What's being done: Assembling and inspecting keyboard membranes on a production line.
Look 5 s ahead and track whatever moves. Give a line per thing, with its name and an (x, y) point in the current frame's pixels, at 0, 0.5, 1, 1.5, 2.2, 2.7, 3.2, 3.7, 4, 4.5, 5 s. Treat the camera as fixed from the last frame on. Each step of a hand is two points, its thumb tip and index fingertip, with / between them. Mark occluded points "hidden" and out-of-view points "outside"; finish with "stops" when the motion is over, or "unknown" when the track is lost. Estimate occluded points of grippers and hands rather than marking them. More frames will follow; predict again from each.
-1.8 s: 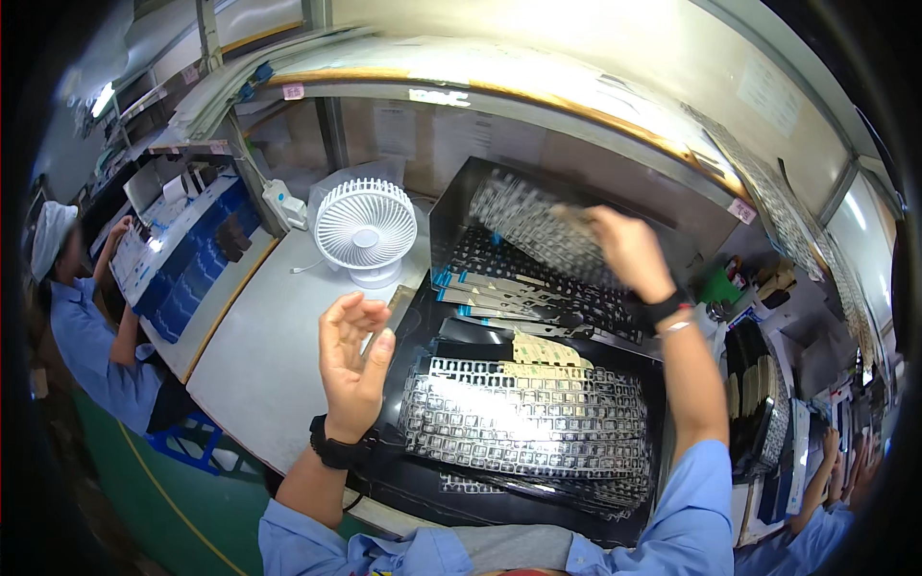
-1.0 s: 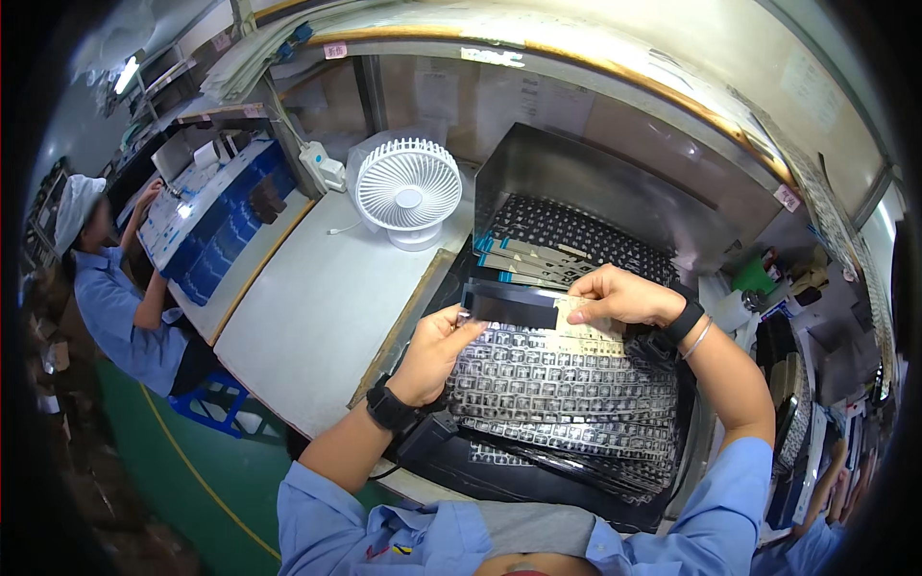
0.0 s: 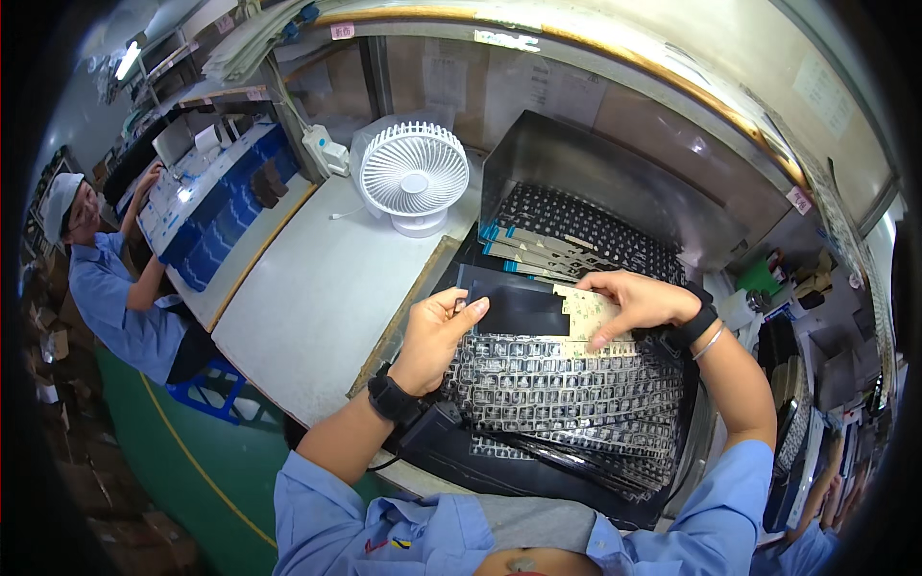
keyboard membrane sheet with ribbon tail: (559, 377) (625, 211) (602, 236) stops
keyboard membrane sheet with ribbon tail: (565, 382) (565, 382) (565, 382) (574, 374) (570, 337) (560, 321) (556, 310) (555, 310) (555, 308) (572, 305) (579, 316)
left hand: (485, 305)/(481, 314) (387, 253)/(389, 228) (489, 346)/(493, 299) (482, 318)/(482, 312) (463, 315)/(468, 303) (450, 295)/(457, 291) (443, 289)/(448, 284) (448, 288)/(450, 280) (430, 283)/(440, 285) (450, 292)/(467, 291) (471, 306)/(465, 265)
right hand: (593, 346)/(575, 308) (703, 204)/(698, 165) (635, 338)/(627, 303) (657, 359)/(658, 352) (669, 348)/(671, 340) (679, 336)/(675, 325) (670, 356)/(659, 330) (667, 353)/(657, 332) (677, 341)/(671, 320) (694, 325)/(687, 311) (697, 326)/(692, 322)

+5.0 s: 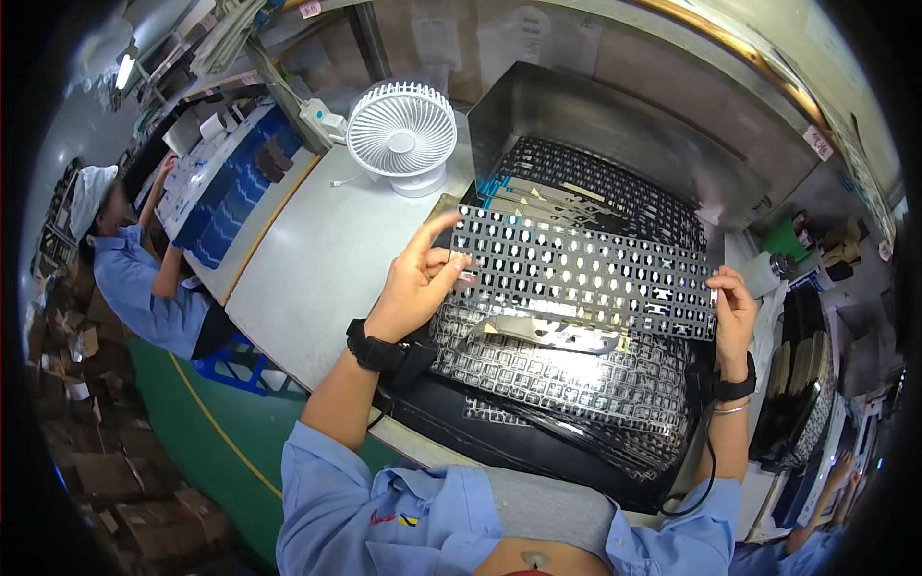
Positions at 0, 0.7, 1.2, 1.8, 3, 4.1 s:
keyboard membrane sheet with ribbon tail: (588, 274) (582, 249) (612, 191) stops
keyboard membrane sheet with ribbon tail: (559, 372) (559, 372) (562, 353) (571, 323) (564, 269) (590, 275)
left hand: (463, 262)/(457, 220) (441, 238)/(438, 208) (482, 325)/(470, 278) (457, 262)/(455, 254) (442, 248)/(443, 238) (445, 253)/(456, 227)
right hand: (715, 288)/(710, 284) (713, 275)/(707, 257) (648, 393)/(646, 329) (686, 321)/(686, 311) (687, 315)/(678, 294) (720, 291)/(720, 290)

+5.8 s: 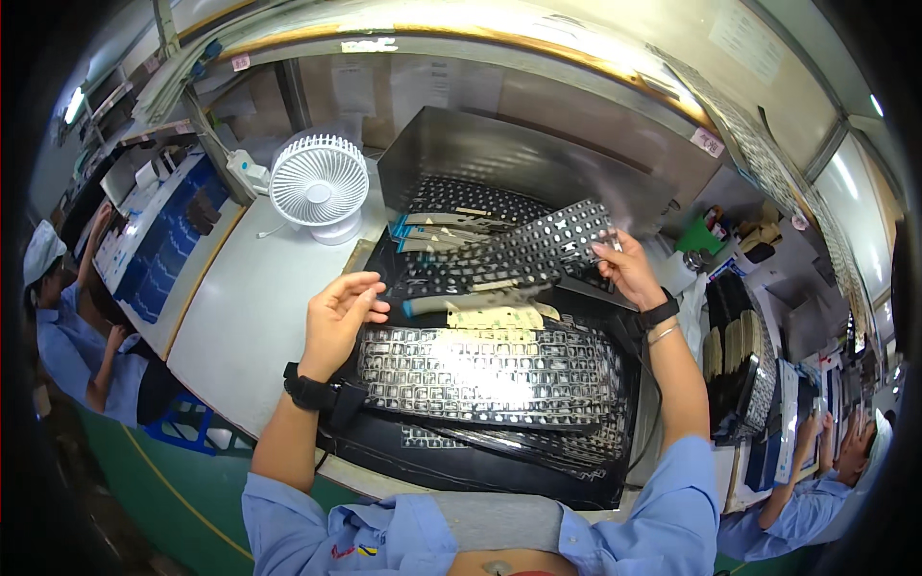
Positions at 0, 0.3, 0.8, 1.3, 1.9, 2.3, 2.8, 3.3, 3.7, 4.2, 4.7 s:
keyboard membrane sheet with ribbon tail: (504, 255) (488, 268) (516, 214) (515, 218) (515, 218) (515, 218) (515, 218) (515, 218) (515, 218) (515, 218) hidden
keyboard membrane sheet with ribbon tail: (484, 376) (484, 376) (484, 376) (486, 377) (484, 333) (473, 305) (475, 305) (491, 298) (498, 312) (488, 292) (515, 221)
left hand: (371, 294)/(376, 278) (360, 291)/(362, 271) (359, 286)/(359, 264) (403, 388)/(388, 307) (368, 302)/(368, 295) (356, 294)/(360, 281) (355, 291)/(358, 279) (364, 291)/(384, 297) (365, 297)/(382, 294) (370, 295)/(373, 275) (379, 308)/(368, 267)
right hand: (594, 248)/(594, 240) (583, 267)/(580, 258) (596, 240)/(594, 234) (583, 391)/(574, 323) (596, 313)/(604, 306) (599, 307)/(589, 297) (591, 328)/(578, 303) (620, 294)/(612, 281) (627, 296)/(626, 289) (630, 284)/(625, 262) (608, 254)/(608, 242)

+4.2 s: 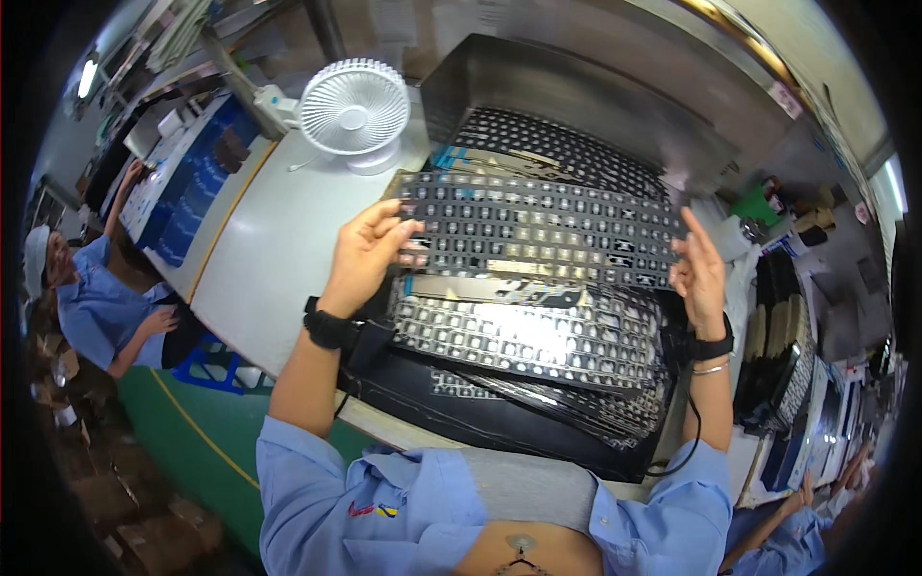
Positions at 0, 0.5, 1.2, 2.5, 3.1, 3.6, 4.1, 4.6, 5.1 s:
keyboard membrane sheet with ribbon tail: (540, 230) (572, 155) stops
keyboard membrane sheet with ribbon tail: (526, 337) (526, 337) (535, 302) (540, 233) (562, 262) (550, 259) (550, 268) (551, 264) (587, 281)
left hand: (409, 225)/(414, 204) (419, 239)/(408, 195) (422, 241)/(419, 235) (401, 220)/(418, 228) (404, 226)/(429, 226) (412, 248)/(430, 229) (424, 242)/(420, 202) (424, 244)/(383, 200) (428, 259)/(400, 183)
right hand: (690, 242)/(686, 217) (667, 206)/(667, 194) (643, 285)/(646, 281) (672, 261)/(667, 242) (684, 253)/(684, 246) (681, 258)/(680, 254) (678, 251)/(676, 241) (682, 250)/(681, 240) (732, 274)/(730, 261)

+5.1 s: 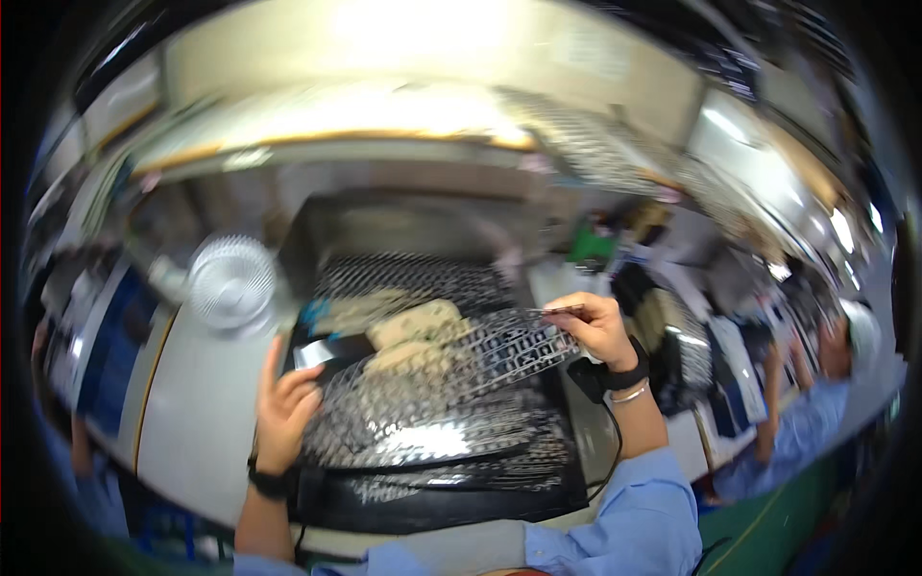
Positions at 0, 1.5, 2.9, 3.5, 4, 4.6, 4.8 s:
stack of keyboard membranes with ribbon tails: (439, 444) (439, 444) (389, 436) (382, 431) (378, 444) (397, 442) (398, 439)
left hand: (313, 399)/(276, 344) (309, 391)/(279, 346) (324, 401)/(324, 365) (315, 401)/(313, 362) (336, 395)/(333, 357) (323, 401)/(324, 367) (324, 398)/(325, 366)
right hand: (563, 316)/(555, 308) (404, 297)/(395, 286) (391, 437)/(364, 401) (380, 409)/(361, 381) (399, 417)/(362, 385) (406, 420)/(392, 408) (401, 422)/(390, 406)

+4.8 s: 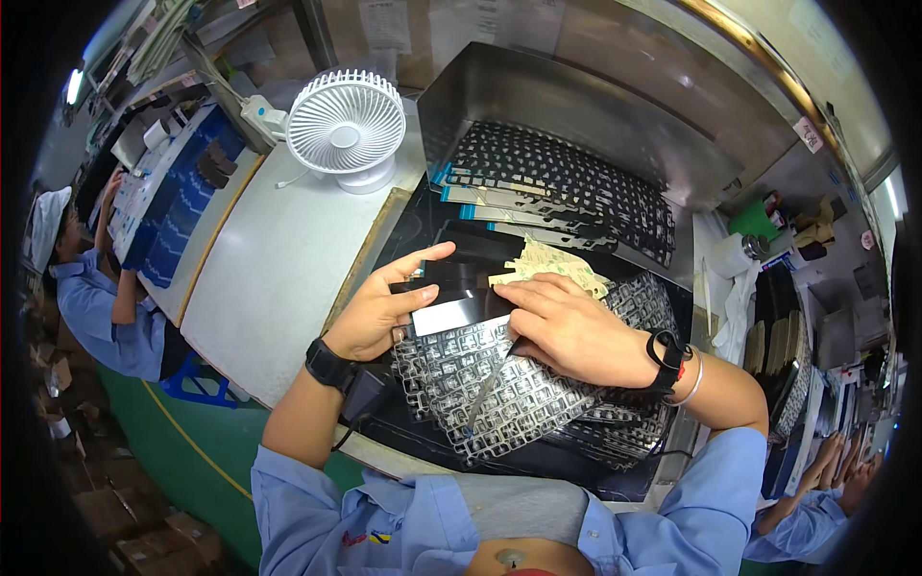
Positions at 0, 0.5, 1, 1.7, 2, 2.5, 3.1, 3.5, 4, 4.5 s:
left hand: (439, 293)/(450, 251) (431, 288)/(446, 251) (428, 277)/(446, 251) (449, 319)/(452, 249) (449, 316)/(455, 254) (442, 304)/(455, 255) (442, 308)/(441, 242) (434, 291)/(442, 246) (431, 292)/(442, 253) (441, 300)/(441, 247)
right hand: (523, 348)/(520, 327) (522, 356)/(516, 324) (528, 355)/(521, 332) (532, 352)/(529, 327) (532, 356)/(528, 330) (547, 358)/(537, 345) (550, 369)/(541, 355) (525, 342)/(524, 322) (524, 346)/(509, 318) (528, 325)/(519, 310)

